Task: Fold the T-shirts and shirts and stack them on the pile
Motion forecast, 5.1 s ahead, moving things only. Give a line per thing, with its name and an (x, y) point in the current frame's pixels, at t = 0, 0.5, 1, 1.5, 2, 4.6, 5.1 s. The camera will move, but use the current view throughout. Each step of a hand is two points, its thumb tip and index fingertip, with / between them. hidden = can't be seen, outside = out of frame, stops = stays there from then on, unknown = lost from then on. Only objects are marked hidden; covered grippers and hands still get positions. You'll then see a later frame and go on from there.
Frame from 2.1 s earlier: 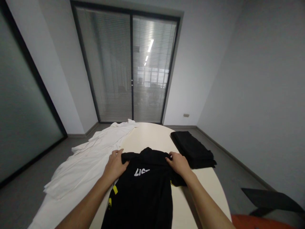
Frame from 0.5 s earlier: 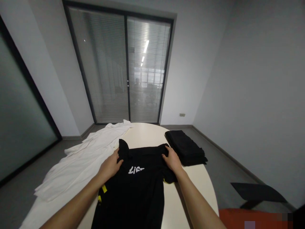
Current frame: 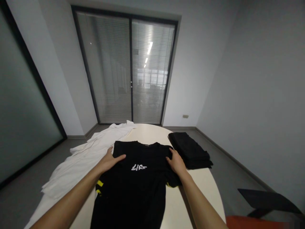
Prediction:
black T-shirt with white LIFE logo and yellow print: (135, 188) (134, 186) (134, 184) (139, 168) (138, 168) (140, 152) (141, 153)
right hand: (168, 157)/(170, 148) (169, 156)/(171, 148) (170, 151)/(167, 142) (165, 134)/(164, 126) (156, 158)/(156, 158) (172, 148)/(174, 138) (164, 161)/(161, 148)

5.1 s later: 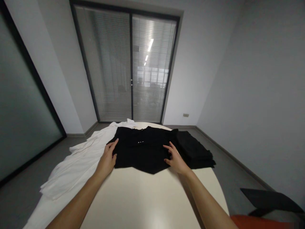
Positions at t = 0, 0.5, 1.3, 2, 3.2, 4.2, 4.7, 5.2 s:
black T-shirt with white LIFE logo and yellow print: (142, 153) (142, 150) (142, 151) (143, 173) (141, 171) stops
left hand: (116, 154)/(117, 139) (117, 147)/(116, 147) (107, 145)/(112, 147) (125, 166)/(127, 168) (112, 156)/(108, 160) (109, 144)/(111, 136) unknown
right hand: (166, 161)/(163, 147) (167, 154)/(167, 143) (178, 148)/(172, 145) (179, 164)/(176, 160) (138, 228)/(125, 192) (127, 228)/(111, 199) (123, 224)/(107, 196) outside/(105, 200)

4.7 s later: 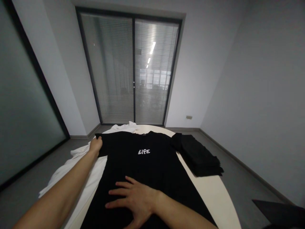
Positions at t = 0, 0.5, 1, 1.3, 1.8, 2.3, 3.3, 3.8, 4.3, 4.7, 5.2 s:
right hand: outside/(106, 207) outside/(103, 212) outside/(103, 213) outside/(102, 213) outside/(103, 213) outside/(103, 213) (174, 141)/(179, 140) (180, 136)/(183, 135) (177, 141)/(174, 138) (164, 147)/(157, 141) (163, 153)/(170, 152)

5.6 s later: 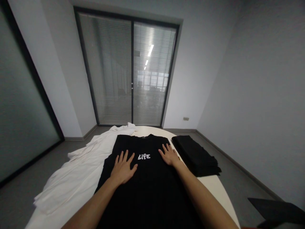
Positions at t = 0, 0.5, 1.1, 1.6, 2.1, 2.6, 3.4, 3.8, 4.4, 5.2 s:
black T-shirt with white LIFE logo and yellow print: (143, 181) (144, 180) (144, 179) (144, 179) (141, 179) (140, 179) (140, 182) (141, 184) (138, 184) (136, 176)
left hand: (136, 165)/(134, 153) (140, 161)/(137, 151) (153, 165)/(151, 154) (151, 160)/(149, 153) (145, 157)/(147, 155) (144, 156)/(145, 152) (150, 163)/(152, 151) (151, 162)/(154, 160) (147, 159)/(152, 157) (152, 165)/(154, 157)
right hand: (159, 150)/(163, 144) (166, 147)/(167, 145) (168, 147)/(169, 143) (168, 149)/(164, 142) (156, 154)/(154, 144) (150, 152)/(151, 148) (157, 177)/(164, 175) (169, 191)/(168, 183) (164, 196)/(156, 187) (147, 144)/(151, 143)

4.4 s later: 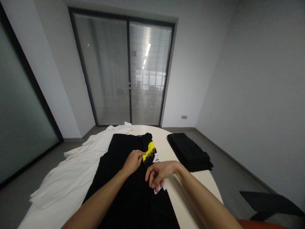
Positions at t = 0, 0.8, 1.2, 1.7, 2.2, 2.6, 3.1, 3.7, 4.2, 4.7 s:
black T-shirt with white LIFE logo and yellow print: (132, 179) (131, 172) (131, 173) (130, 174) (130, 173) (131, 175) (130, 170) (130, 172) stops
left hand: (141, 156)/(147, 154) (146, 162)/(148, 154) (143, 158)/(146, 152) (145, 162)/(145, 153) (146, 160)/(146, 152) (120, 140)/(121, 139) (115, 137)/(116, 131) (140, 162)/(141, 153) (143, 172)/(147, 161) (144, 174)/(150, 169)
right hand: (154, 189)/(148, 182) (142, 142)/(146, 141) (146, 139)/(145, 137) (150, 140)/(151, 136) (151, 138)/(152, 131) (152, 143)/(153, 139) (152, 141)/(151, 134) (151, 157)/(158, 159) (154, 174)/(156, 164) (161, 185)/(163, 174)

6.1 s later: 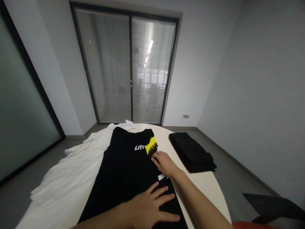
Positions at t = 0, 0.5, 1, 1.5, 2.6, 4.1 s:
black T-shirt with white LIFE logo and yellow print: (132, 174) (136, 179) (137, 178) (135, 178) (135, 178) (141, 178)
left hand: outside/(181, 219) outside/(189, 226) (117, 152)/(116, 148) (115, 152)/(114, 144) (115, 152)/(115, 144) (133, 151)/(137, 147)
right hand: (152, 159)/(151, 159) (153, 163)/(150, 154) (149, 162)/(150, 155) (148, 151)/(148, 149) (146, 154)/(145, 151) (144, 156)/(145, 147)

